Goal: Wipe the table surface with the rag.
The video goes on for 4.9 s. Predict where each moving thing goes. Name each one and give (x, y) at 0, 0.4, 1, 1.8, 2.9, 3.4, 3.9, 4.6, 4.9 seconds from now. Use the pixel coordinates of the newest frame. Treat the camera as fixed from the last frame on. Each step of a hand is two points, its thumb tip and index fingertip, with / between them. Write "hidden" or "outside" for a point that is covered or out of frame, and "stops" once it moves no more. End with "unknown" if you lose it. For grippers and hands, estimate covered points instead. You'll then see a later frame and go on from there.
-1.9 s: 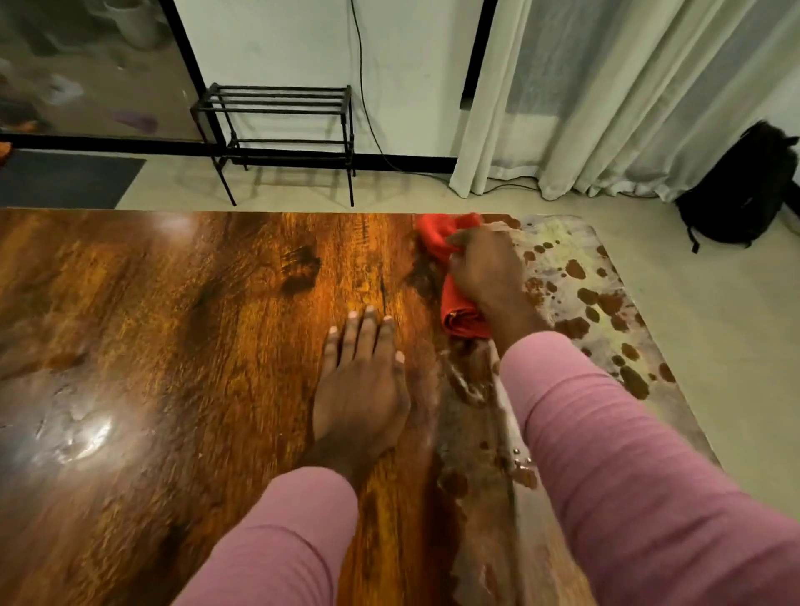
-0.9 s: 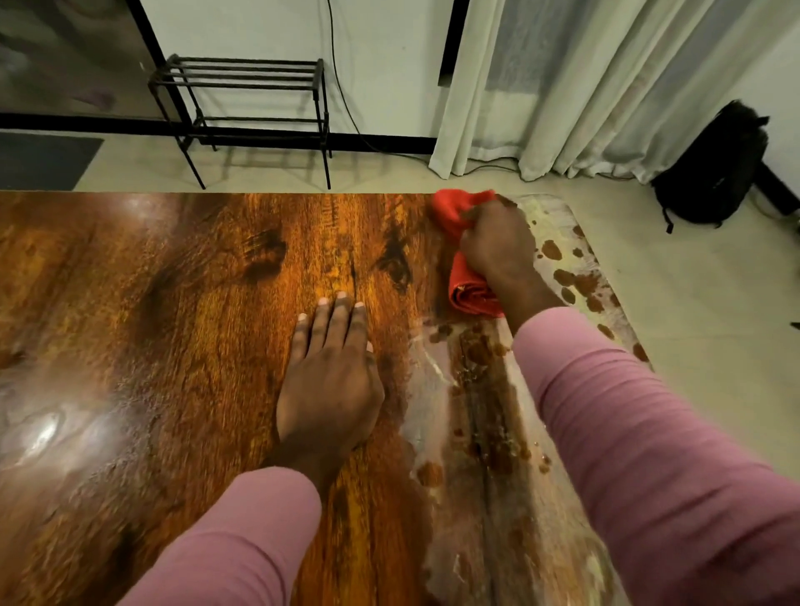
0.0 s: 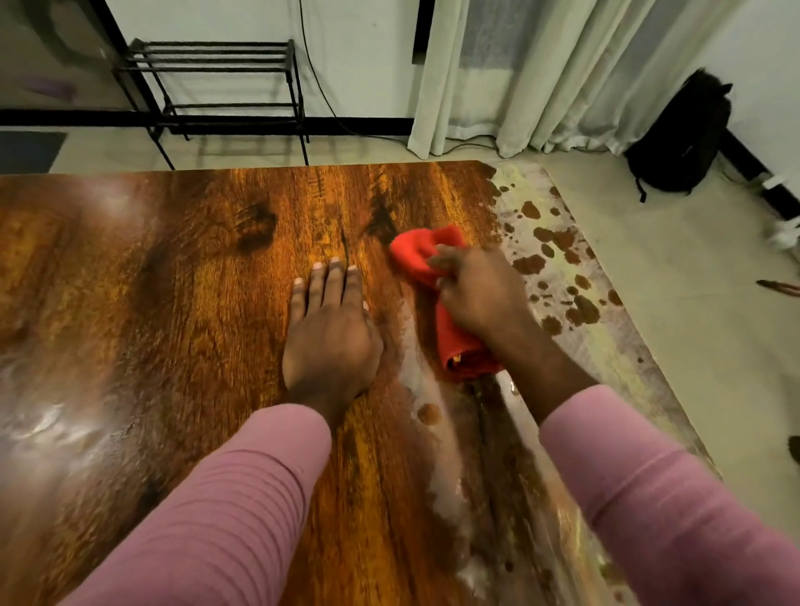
red rag: (442, 306) (425, 366) (460, 381) (499, 495) outside outside outside outside outside
left hand: (365, 303)/(348, 260) (365, 310)/(348, 261) (363, 312)/(348, 264) (365, 313)/(352, 268) outside/(372, 498) (386, 597)/(373, 499) outside/(455, 551) outside/(487, 580) outside/(487, 580)
right hand: (440, 278)/(428, 252) (428, 332)/(406, 301) (476, 356)/(472, 320) (509, 464)/(483, 420) outside/(565, 598) outside outside outside outside

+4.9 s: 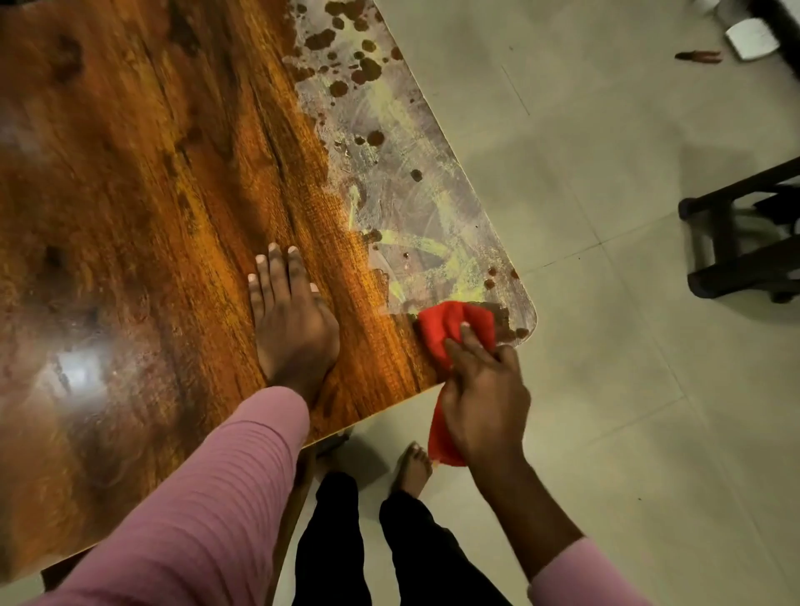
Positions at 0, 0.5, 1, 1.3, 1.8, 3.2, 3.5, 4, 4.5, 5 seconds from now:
red rag: (445, 369) (465, 346) (450, 325) (498, 295) (489, 281) (397, 289) (420, 247) (441, 227) (429, 211) (421, 190)
left hand: (310, 287)/(284, 251) (307, 286)/(283, 251) (307, 285)/(282, 249) (308, 285)/(283, 249) (308, 285)/(284, 250) (309, 284)/(286, 252) (299, 272)/(271, 243) (273, 211)/(242, 184) (278, 212)/(249, 187) (277, 212)/(249, 188)
right hand: (451, 377)/(441, 337) (471, 356)/(463, 317) (457, 332)/(449, 297) (507, 293)/(499, 261) (501, 277)/(493, 247) (405, 294)/(392, 261) (423, 247)/(418, 221) (446, 224)/(437, 197) (434, 205)/(431, 176) (429, 184)/(426, 154)

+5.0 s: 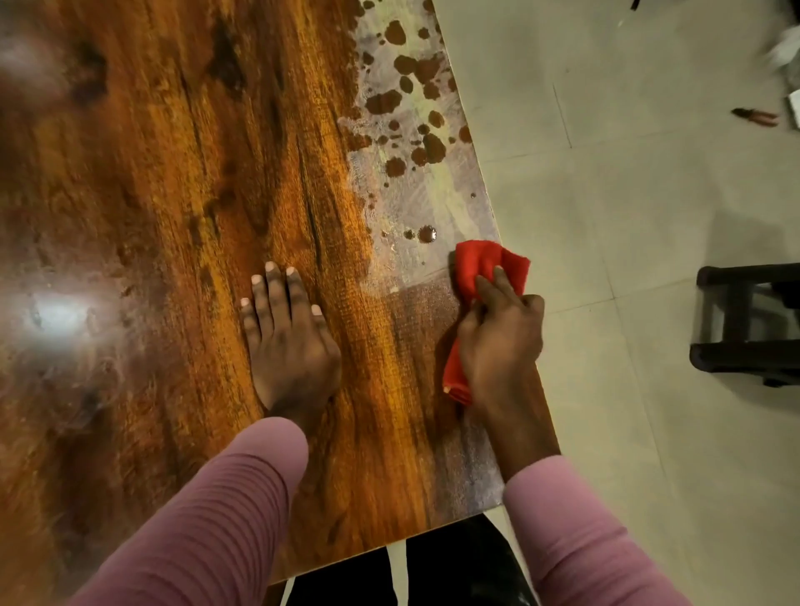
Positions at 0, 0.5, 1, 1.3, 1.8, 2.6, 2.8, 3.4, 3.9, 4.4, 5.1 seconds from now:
red rag: (468, 306) (473, 289) (488, 313) (515, 389) (424, 257) (422, 239) (402, 226) (388, 210) (382, 177) (364, 149) (367, 134)
left hand: (309, 308)/(281, 271) (311, 307)/(282, 271) (312, 307)/(283, 271) (312, 306)/(282, 272) (313, 307)/(285, 272) (311, 308)/(283, 274) (311, 308)/(284, 275) (315, 220)/(295, 187) (304, 157)/(279, 125) stops
right hand: (478, 304)/(480, 268) (488, 275)/(486, 243) (497, 305)/(488, 274) (523, 389)/(507, 360) (426, 254)/(425, 221) (431, 237)/(433, 202) (405, 226)/(413, 192) (395, 202)/(390, 172) (386, 173)/(387, 143) (367, 147)/(373, 118) (369, 112)/(351, 94)

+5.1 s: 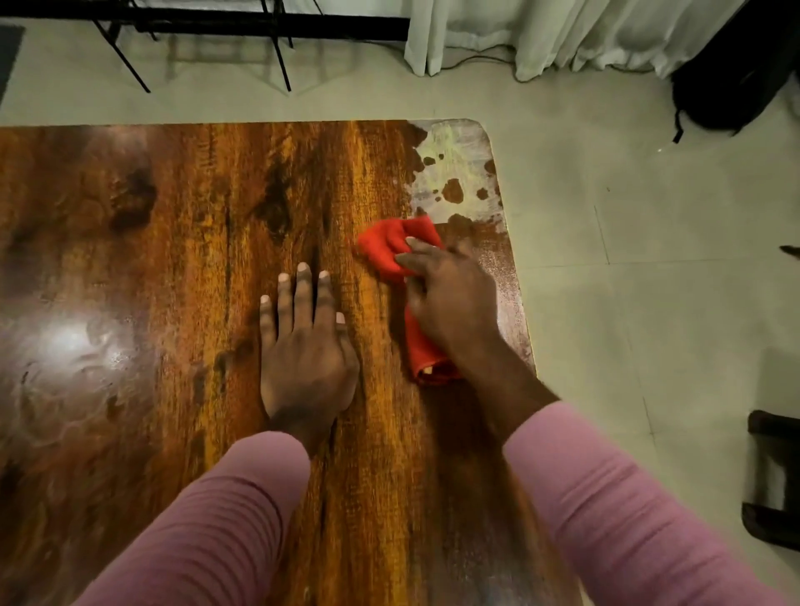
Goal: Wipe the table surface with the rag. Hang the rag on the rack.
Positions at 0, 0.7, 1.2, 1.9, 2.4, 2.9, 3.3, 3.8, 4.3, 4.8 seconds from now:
red rag: (409, 294) (469, 221) (455, 181) (412, 167) (491, 280) (512, 371) outside outside outside outside
left hand: (337, 315)/(317, 273) (335, 313)/(313, 266) (336, 310)/(318, 263) (336, 310)/(316, 264) (339, 314)/(320, 271) (350, 361)/(339, 311) (376, 604)/(371, 525) outside outside outside
right hand: (414, 273)/(398, 251) (490, 198)/(491, 181) (473, 151)/(477, 145) (416, 139)/(419, 122) (501, 259)/(502, 229) (519, 359)/(514, 327) outside/(565, 568) outside outside outside

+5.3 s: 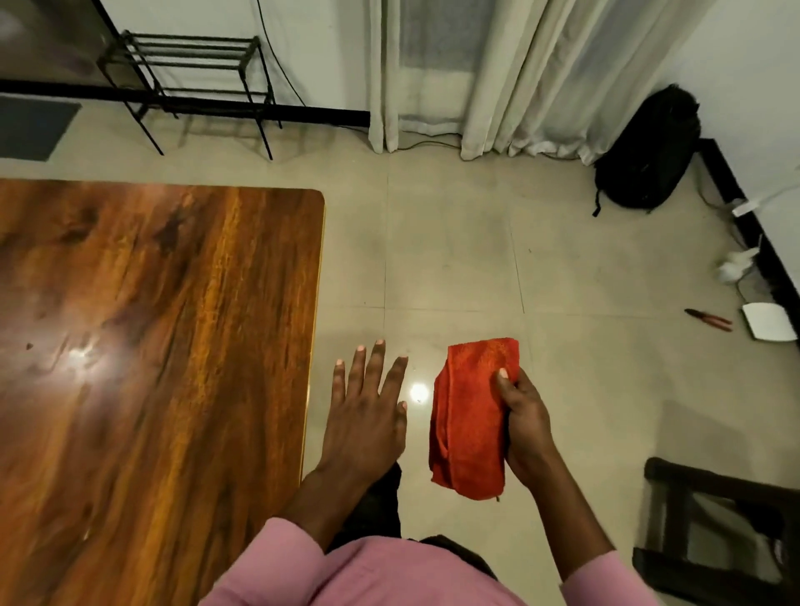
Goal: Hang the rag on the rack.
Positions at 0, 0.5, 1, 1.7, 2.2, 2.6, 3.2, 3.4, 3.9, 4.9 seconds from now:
red rag: (474, 416) (454, 229) (433, 90) outside outside outside outside (123, 28) (159, 90) (166, 104)
left hand: (401, 398)/(399, 346) (391, 234)/(385, 187) (385, 101)/(374, 65) (281, 0)/outside outside outside outside (114, 16)/(119, 16) (162, 90)/(161, 77) (164, 93)/(168, 96)
right hand: (498, 367)/(484, 359) (477, 188)/(467, 186) (443, 57)/(433, 58) outside outside outside outside (134, 13)/(146, 20) (161, 75)/(162, 76) (169, 87)/(166, 88)

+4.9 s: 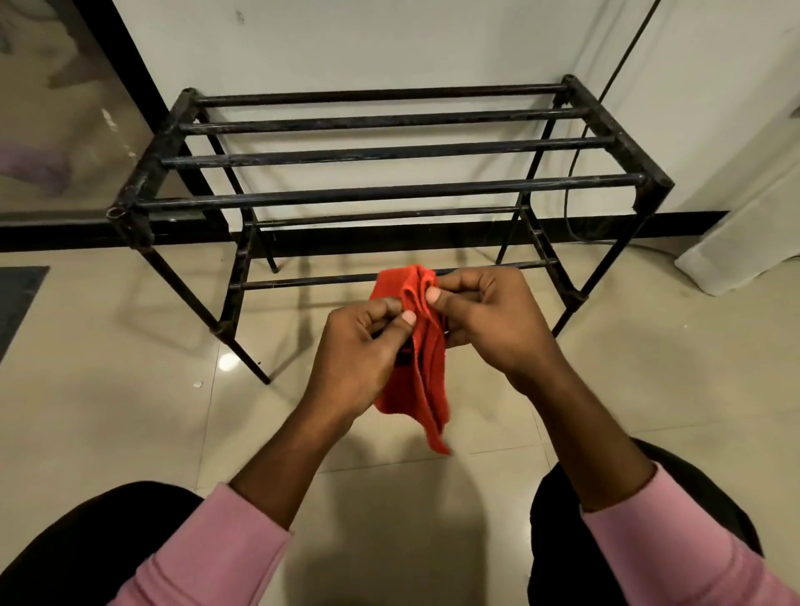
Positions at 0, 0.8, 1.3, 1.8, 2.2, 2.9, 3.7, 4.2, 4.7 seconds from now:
red rag: (419, 356) (427, 293) (291, 360) (412, 362) (455, 336) (423, 327) (392, 227) (405, 206) (397, 264)
left hand: (405, 312)/(423, 322) (293, 273)/(298, 261) (318, 263)/(322, 264) (426, 314)/(416, 270) (365, 346)/(361, 342) (382, 385)/(389, 356) (169, 88)/(163, 93) (267, 163)/(248, 154) (213, 176)/(207, 196)
right hand: (430, 290)/(416, 292) (562, 264)/(574, 237) (507, 282)/(511, 271) (429, 293)/(401, 279) (548, 245)/(531, 230) (512, 225)/(502, 208) (660, 53)/outside (527, 170)/(563, 133) (568, 226)/(561, 212)

